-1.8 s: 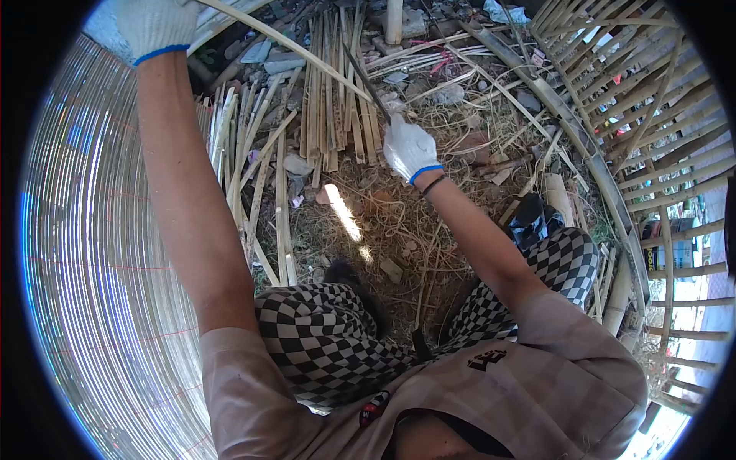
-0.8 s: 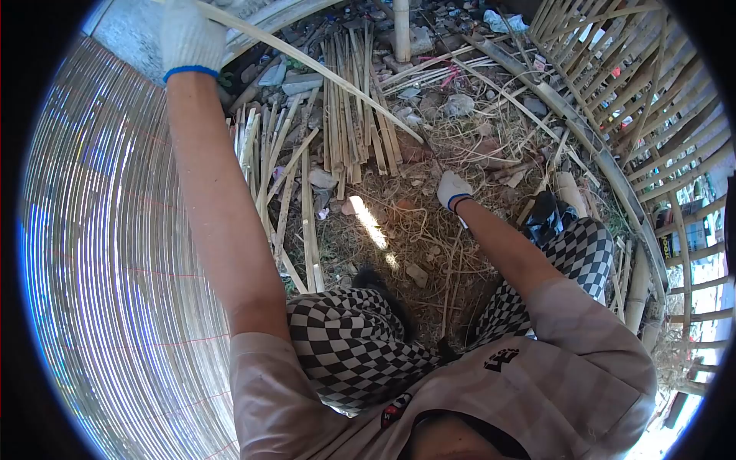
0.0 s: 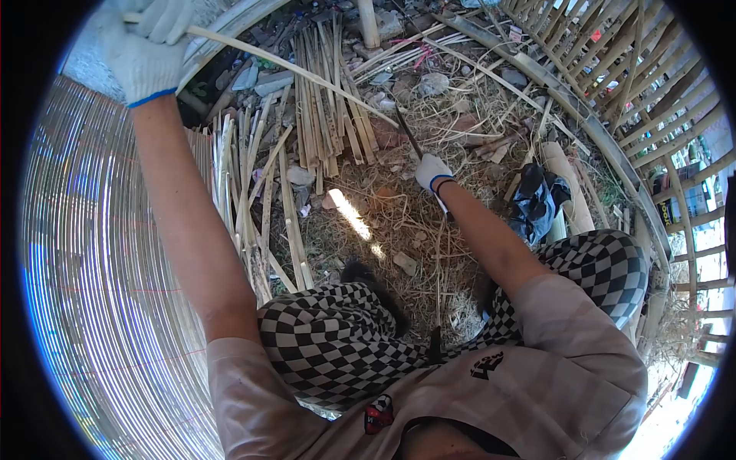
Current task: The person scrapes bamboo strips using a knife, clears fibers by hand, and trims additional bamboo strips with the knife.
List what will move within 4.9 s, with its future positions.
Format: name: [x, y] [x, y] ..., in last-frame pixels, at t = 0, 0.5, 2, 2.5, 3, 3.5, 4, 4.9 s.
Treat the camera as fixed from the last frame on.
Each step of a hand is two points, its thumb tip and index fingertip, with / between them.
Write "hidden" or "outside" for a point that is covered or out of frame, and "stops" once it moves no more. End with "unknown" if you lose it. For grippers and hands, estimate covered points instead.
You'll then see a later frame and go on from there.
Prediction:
long pale bamboo strip: [262, 53] [268, 78] [278, 81] [260, 68] [252, 51] [196, 60] [181, 99] [176, 114]
long dark-bladed knife: [417, 151] [377, 114] [380, 116] [411, 138] [412, 142] [412, 140] [406, 138] [347, 68]
right hand: [421, 167]/[425, 168] [387, 141]/[393, 142] [390, 135]/[394, 134] [417, 160]/[421, 161] [416, 157]/[421, 160] [416, 155]/[424, 156] [412, 156]/[421, 157] [369, 113]/[373, 111]

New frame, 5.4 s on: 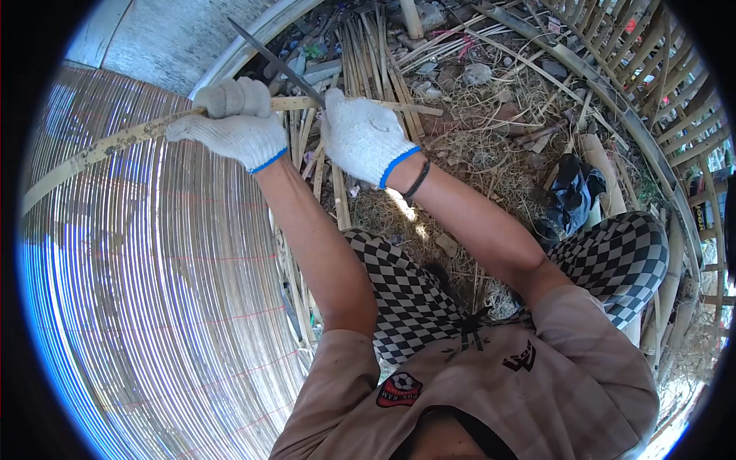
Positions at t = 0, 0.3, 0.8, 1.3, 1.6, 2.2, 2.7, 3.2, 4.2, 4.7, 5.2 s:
long pale bamboo strip: [247, 105] [256, 106] [277, 104] [281, 101] [270, 116] [266, 123] [269, 117] [273, 91] [277, 101] [265, 122] [277, 109]
long dark-bladed knife: [293, 77] [319, 81] [365, 85] [383, 86] [395, 95] [422, 110] [450, 124] [386, 75] [379, 99] [371, 102] [402, 108]
left hand: [160, 151]/[222, 123] [163, 152]/[222, 126] [162, 161]/[223, 130] [158, 153]/[218, 122] [160, 162]/[213, 139] [160, 172]/[209, 149] [162, 166]/[211, 141] [176, 115]/[225, 109] [175, 130]/[226, 125] [170, 155]/[214, 148] [166, 140]/[214, 132]
right hand: [329, 119]/[338, 111] [346, 117]/[354, 107] [384, 128]/[387, 120] [400, 121]/[405, 121] [409, 125]/[415, 122] [433, 129]/[436, 129] [450, 143]/[453, 143] [406, 114]/[409, 113] [385, 123]/[394, 117] [376, 135]/[385, 135] [413, 132]/[416, 131]

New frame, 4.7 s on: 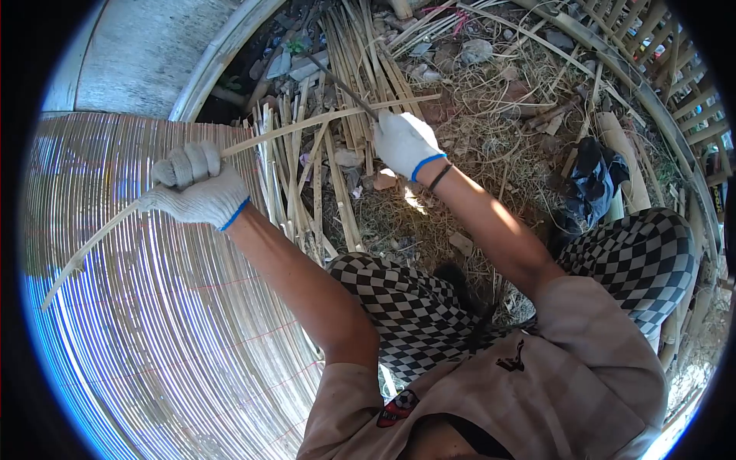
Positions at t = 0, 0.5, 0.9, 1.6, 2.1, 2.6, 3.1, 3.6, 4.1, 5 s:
long pale bamboo strip: [230, 151] [242, 132] [241, 138] [237, 139] [275, 103] hidden outside outside outside outside
long dark-bladed knife: [358, 100] [396, 100] [445, 102] [453, 109] [470, 141] stops
left hand: [134, 213]/[179, 193] [125, 202]/[172, 179] [126, 210]/[170, 189] [125, 210]/[175, 187] [139, 237]/[159, 217] [242, 78]/[282, 85] [390, 31]/[408, 45] [413, 40]/[429, 46] [414, 40]/[431, 54] [351, 29]/[385, 35]
right hand: [368, 138]/[379, 136] [412, 126]/[416, 123] [445, 116]/[449, 118] [453, 133]/[458, 132] [439, 62]/[427, 60] unknown

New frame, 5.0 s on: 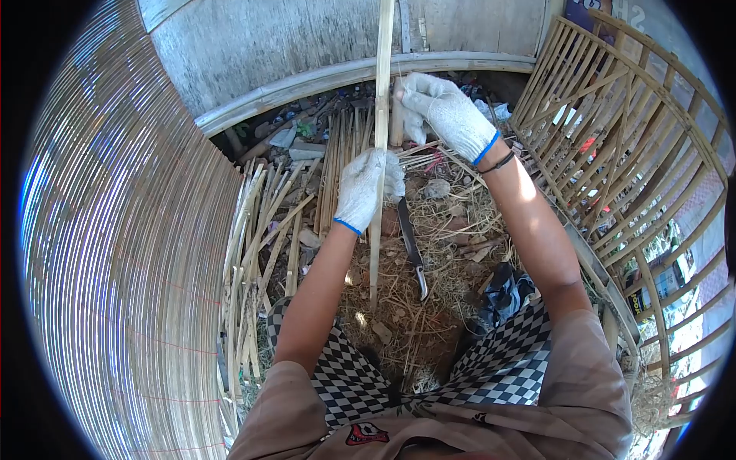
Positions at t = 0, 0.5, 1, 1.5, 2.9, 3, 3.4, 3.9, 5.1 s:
long pale bamboo strip: [381, 129] [359, 144] [390, 142] [391, 147] [265, 145] [268, 145] [264, 145] [248, 146] [291, 170]
long dark-bladed knife: [412, 245] [412, 245] [412, 245] [412, 245] [411, 248] [411, 248] [413, 242] [357, 186] [368, 210]
left hand: [379, 149]/[392, 160] [360, 145]/[376, 151] [392, 163]/[409, 173] [399, 164]/[413, 165] [256, 130]/[274, 135] [256, 129]/[275, 136] [265, 132]/[275, 139] [245, 128]/[263, 140] [230, 144]/[267, 167]
right hand: [402, 95]/[401, 107] [400, 116]/[402, 113] [394, 92]/[391, 90] [399, 91]/[396, 98] [413, 272]/[425, 261] [413, 272]/[425, 265] [407, 253]/[410, 259] [361, 223]/[371, 215] [370, 231]/[372, 224]

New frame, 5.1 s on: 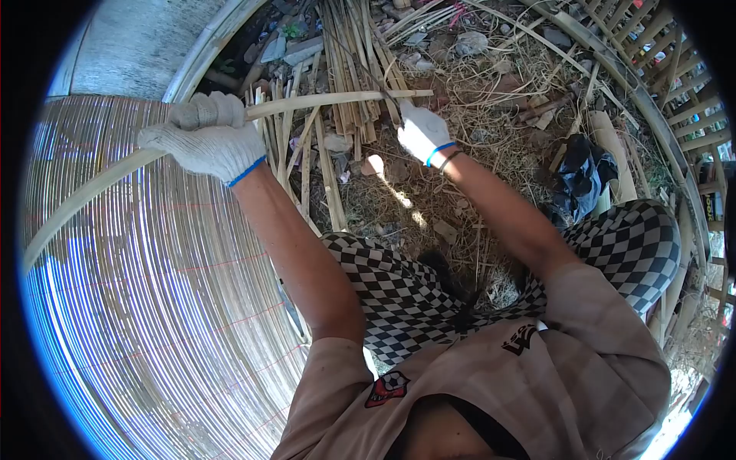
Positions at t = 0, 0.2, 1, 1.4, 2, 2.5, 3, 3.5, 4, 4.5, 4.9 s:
long pale bamboo strip: [230, 116] [245, 111] [253, 107] [250, 110] [243, 95] [258, 97] [255, 100] [256, 105] [253, 99] [252, 102] [246, 102]
long dark-bladed knife: [385, 97] [314, 87] [408, 94] [425, 101] [365, 86] [361, 101] [367, 99] [345, 86] [433, 114] [435, 105] [444, 108]
left hand: [135, 154]/[196, 137] [134, 153]/[193, 141] [136, 145]/[197, 131] [135, 148]/[195, 136] [139, 139]/[197, 122] [145, 153]/[207, 128] [141, 161]/[199, 130] [140, 172]/[201, 135] [143, 155]/[204, 123] [142, 160]/[202, 128] [143, 147]/[197, 119]
right hand: [395, 123]/[396, 113] [372, 128]/[376, 116] [420, 124]/[425, 117] [433, 121]/[435, 114] [389, 133]/[392, 122] [387, 134]/[388, 119] [392, 128]/[392, 113] [398, 128]/[392, 111] [437, 132]/[443, 126] [434, 127]/[439, 121] [451, 139]/[454, 134]

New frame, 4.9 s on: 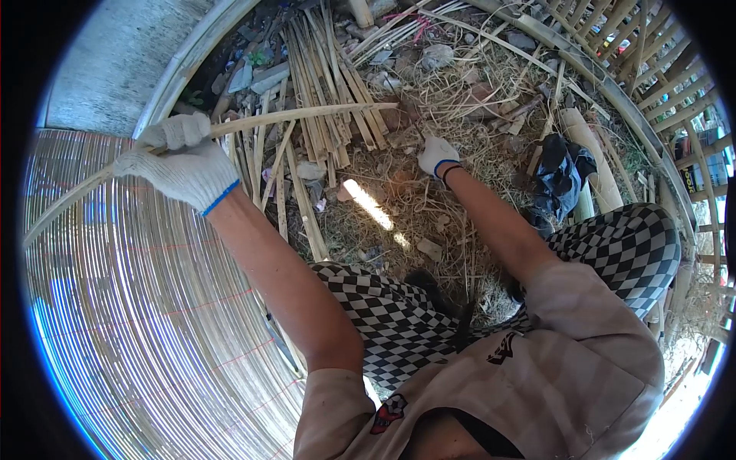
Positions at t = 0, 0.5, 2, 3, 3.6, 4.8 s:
long pale bamboo strip: [214, 130] [219, 132] [214, 145] [214, 119] [219, 129] [182, 201]
long dark-bladed knife: [415, 124] [368, 119] [399, 115] [312, 107] [365, 107] [397, 120]
left hand: [109, 183]/[164, 151] [110, 197]/[170, 156] [116, 194]/[167, 165] [115, 157]/[177, 145] [119, 174]/[175, 160] [87, 236]/[90, 224]
right hand: [425, 155]/[428, 149] [384, 139]/[382, 129] [395, 139]/[399, 133] [348, 146]/[351, 136] [390, 139]/[395, 133] [402, 177]/[389, 136]

